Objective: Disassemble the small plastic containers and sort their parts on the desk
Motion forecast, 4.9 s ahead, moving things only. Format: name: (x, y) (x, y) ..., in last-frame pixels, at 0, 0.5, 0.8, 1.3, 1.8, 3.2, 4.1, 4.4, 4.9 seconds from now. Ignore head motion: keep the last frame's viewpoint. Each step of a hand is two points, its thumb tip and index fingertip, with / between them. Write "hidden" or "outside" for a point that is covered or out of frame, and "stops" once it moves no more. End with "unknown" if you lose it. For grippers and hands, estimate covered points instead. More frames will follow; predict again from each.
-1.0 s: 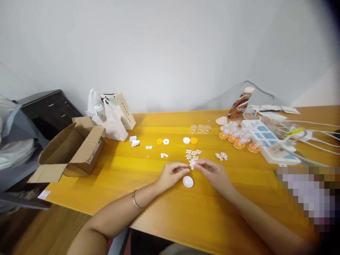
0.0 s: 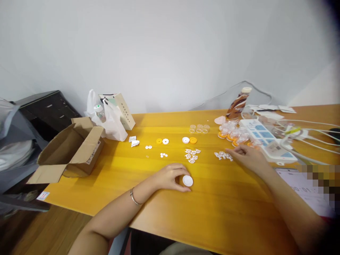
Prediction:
white round lid: (188, 181) (187, 178) (184, 165) (185, 138) stops
small white peg: hidden hidden (186, 178) (186, 178) (186, 178) (186, 177) (163, 155) stops
left hand: (190, 192)/(193, 179) (190, 186)/(190, 176) (186, 170)/(185, 162) (185, 140)/(187, 133) (187, 141)/(187, 134) (186, 179)/(185, 177) (162, 157)/(161, 160) (164, 158)/(162, 160) (187, 181)/(189, 174)
right hand: (225, 149)/(234, 155) (189, 183)/(189, 178) stops

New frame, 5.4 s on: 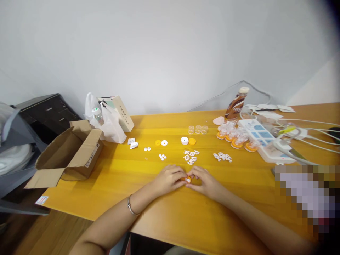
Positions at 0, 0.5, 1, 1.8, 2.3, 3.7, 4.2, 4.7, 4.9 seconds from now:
small white peg: (189, 180) (179, 170) (170, 162) (168, 160) stops
left hand: (188, 182)/(189, 178) (188, 182)/(186, 181) (170, 163)/(170, 163) (167, 161)/(167, 162) (184, 183)/(184, 177) (184, 181)/(183, 180) (182, 174)/(181, 174) (153, 155)/(152, 155) (140, 156)/(141, 157)

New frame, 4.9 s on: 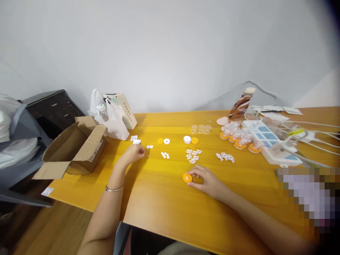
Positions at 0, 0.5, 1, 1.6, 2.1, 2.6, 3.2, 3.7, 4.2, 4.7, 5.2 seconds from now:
orange plastic disc: (187, 178) (187, 177) (187, 178) (184, 169) (159, 140) stops
small white round cap: hidden hidden hidden (188, 178) (188, 178) (188, 178) (189, 179) (170, 165) (156, 155) (146, 146) (144, 147)
orange container base: (241, 145) (241, 145) (241, 145) (241, 145) (241, 145) (241, 145) (241, 145) (241, 144) (214, 152) (192, 178) (191, 177)
clear plastic cup cover: (243, 141) (243, 141) (243, 141) (243, 141) (243, 141) (243, 141) (243, 141) (243, 141) (217, 150) (194, 176) (192, 175)
left hand: (143, 153)/(143, 155) (147, 157)/(147, 157) (189, 186)/(188, 175) (183, 173)/(182, 166) (159, 142)/(158, 139) (172, 151)/(172, 146) (190, 182)/(193, 180) (189, 182)/(193, 184) (154, 146)/(157, 145) (144, 147)/(147, 144) (178, 169)/(178, 162)
right hand: (188, 182)/(187, 177) (189, 182)/(188, 177) (189, 183)/(188, 176) (188, 189)/(189, 174) (188, 186)/(190, 177) (189, 186)/(189, 176) (242, 141)/(245, 135) (238, 143)/(239, 137) (217, 155)/(217, 146) (196, 180)/(189, 173) (194, 179)/(190, 169)

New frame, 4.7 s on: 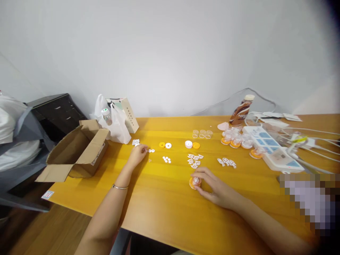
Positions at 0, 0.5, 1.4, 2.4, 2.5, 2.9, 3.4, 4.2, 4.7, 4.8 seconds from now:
left hand: (145, 151)/(148, 148) (180, 174)/(180, 166) (195, 189)/(187, 182) (196, 191)/(189, 181) stops
right hand: (198, 186)/(191, 178) (196, 184)/(192, 174) (188, 181)/(197, 186) (190, 183)/(191, 175) (193, 184)/(190, 174) (192, 184)/(190, 173) (192, 187)/(190, 172) (193, 184)/(190, 180) stops

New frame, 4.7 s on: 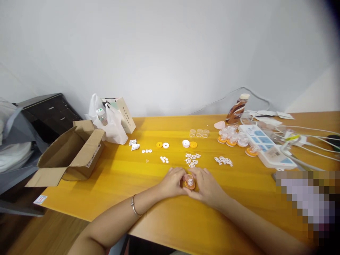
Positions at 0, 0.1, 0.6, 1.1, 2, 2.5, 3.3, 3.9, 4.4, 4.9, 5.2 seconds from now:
clear plastic cup cover: (190, 181) (191, 181) (201, 170) (197, 176) (187, 133) stops
white plastic inner frame: (190, 182) (190, 181) (190, 181) (190, 181) (191, 181) (189, 180) (181, 168) (184, 170) (188, 171) (190, 174) (191, 176)
left hand: (191, 192)/(186, 181) (192, 191)/(186, 181) (195, 198)/(189, 178) (203, 189)/(203, 170) (189, 128)/(185, 126) (192, 184)/(195, 178) (185, 171)/(181, 167) (189, 175)/(184, 168) (192, 177)/(188, 170) (191, 178)/(191, 173) (189, 179)/(194, 174)
right hand: (189, 185)/(187, 176) (189, 183)/(188, 178) (196, 171)/(198, 167) (196, 180)/(195, 173) (191, 187)/(192, 182) (189, 187)/(189, 182) (189, 197)/(187, 185) (193, 178)/(191, 177) (193, 177)/(192, 175) (194, 175)/(192, 172) (193, 176)/(188, 170)

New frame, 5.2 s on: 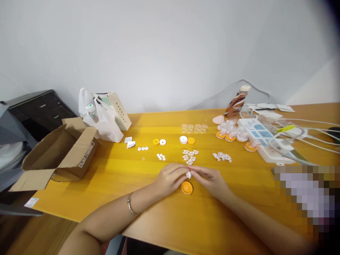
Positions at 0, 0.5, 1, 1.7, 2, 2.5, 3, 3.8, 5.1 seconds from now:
white plastic inner frame: (189, 174) (189, 175) (189, 174) (188, 172) (186, 169) (185, 168) (185, 169) (180, 162) (185, 171)
white patterned plastic plate: hidden hidden hidden (191, 173) (190, 171) (189, 172) (189, 174) (193, 159) (192, 159)
left hand: (187, 177)/(192, 171) (186, 178)/(191, 171) (185, 177)/(190, 171) (186, 176)/(190, 170) (188, 173)/(186, 166) (186, 173)/(186, 165) (188, 174)/(190, 172) (182, 166)/(184, 161) (185, 172)/(186, 156)
right hand: (191, 174)/(186, 167) (190, 175)/(185, 168) (190, 174)/(183, 168) (191, 171)/(184, 169) (193, 170)/(188, 165) (191, 177)/(191, 168) (193, 178)/(189, 179) (199, 160)/(196, 160) (192, 172)/(188, 170)

